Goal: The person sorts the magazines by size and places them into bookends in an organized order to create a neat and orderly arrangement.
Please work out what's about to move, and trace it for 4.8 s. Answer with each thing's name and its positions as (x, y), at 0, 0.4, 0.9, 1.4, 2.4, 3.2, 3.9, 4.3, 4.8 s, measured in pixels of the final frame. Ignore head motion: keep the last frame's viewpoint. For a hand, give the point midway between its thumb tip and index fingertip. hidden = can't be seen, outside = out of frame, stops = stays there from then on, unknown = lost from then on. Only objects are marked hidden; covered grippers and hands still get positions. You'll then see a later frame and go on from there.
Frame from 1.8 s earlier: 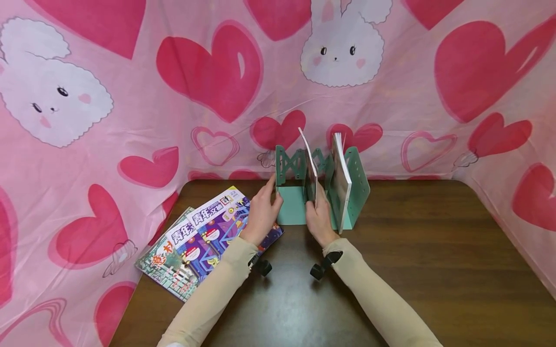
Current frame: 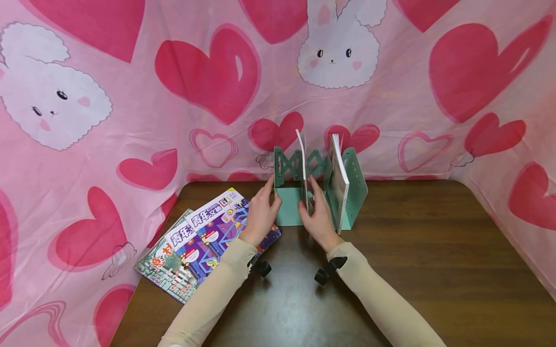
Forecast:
left hand: (276, 183) (276, 184) (275, 184) (275, 184) (275, 184) (278, 189) (278, 214) (285, 230) (289, 238)
right hand: (305, 190) (305, 196) (312, 207) (325, 219) (353, 220) (365, 227) (366, 231) (366, 232) (374, 207)

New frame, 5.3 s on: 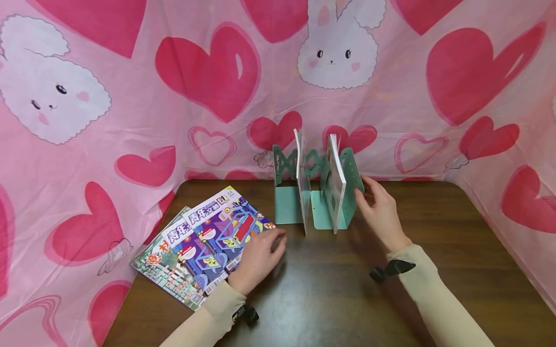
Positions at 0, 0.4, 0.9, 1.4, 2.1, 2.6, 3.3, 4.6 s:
left hand: (287, 239) (283, 239) (260, 232) (225, 225) (212, 231) (202, 229) (193, 222) (197, 209)

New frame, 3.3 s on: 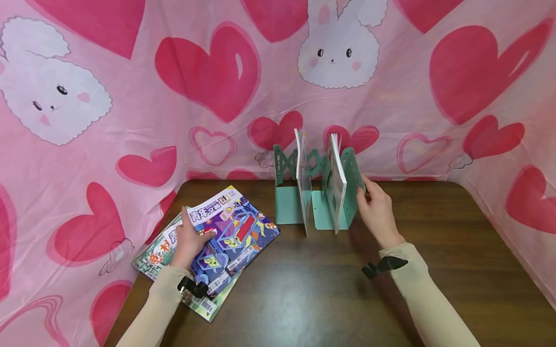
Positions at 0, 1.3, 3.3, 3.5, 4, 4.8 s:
purple illustrated magazine: (232, 228) (228, 226) (226, 225) (225, 222) (224, 212) (234, 204)
left hand: (194, 222) (198, 209) (210, 223) (208, 219) (209, 215) (221, 214)

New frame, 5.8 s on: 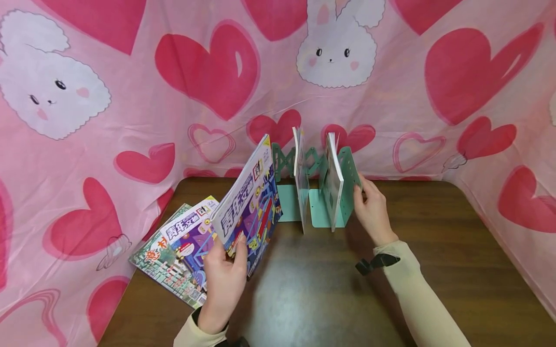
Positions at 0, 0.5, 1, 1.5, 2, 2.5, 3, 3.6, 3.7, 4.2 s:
purple illustrated magazine: (252, 208) (264, 214) (281, 215) (296, 207) (305, 197) (308, 185) (311, 180) stops
left hand: (241, 228) (253, 238) (268, 246) (283, 241) (295, 230) (302, 215) (307, 205) (307, 203) (306, 203) (310, 198)

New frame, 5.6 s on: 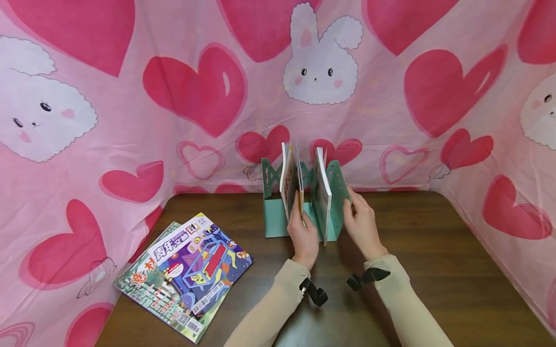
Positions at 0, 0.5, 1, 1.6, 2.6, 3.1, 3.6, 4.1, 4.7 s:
left hand: (301, 201) (304, 203) (303, 209) (298, 221) (279, 233) (248, 231) (212, 232) (188, 239) (176, 254)

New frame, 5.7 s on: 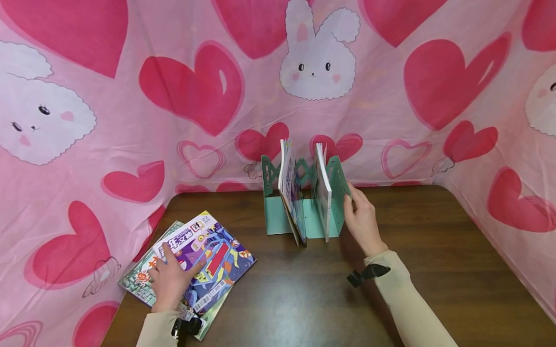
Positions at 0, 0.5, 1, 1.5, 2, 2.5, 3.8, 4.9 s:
purple illustrated magazine: (206, 261) (206, 261) (206, 260) (207, 256) (209, 253) (208, 249) (218, 231) (236, 234)
left hand: (179, 256) (174, 258) (171, 255) (186, 256) (181, 244) (180, 234) (202, 226) (223, 237)

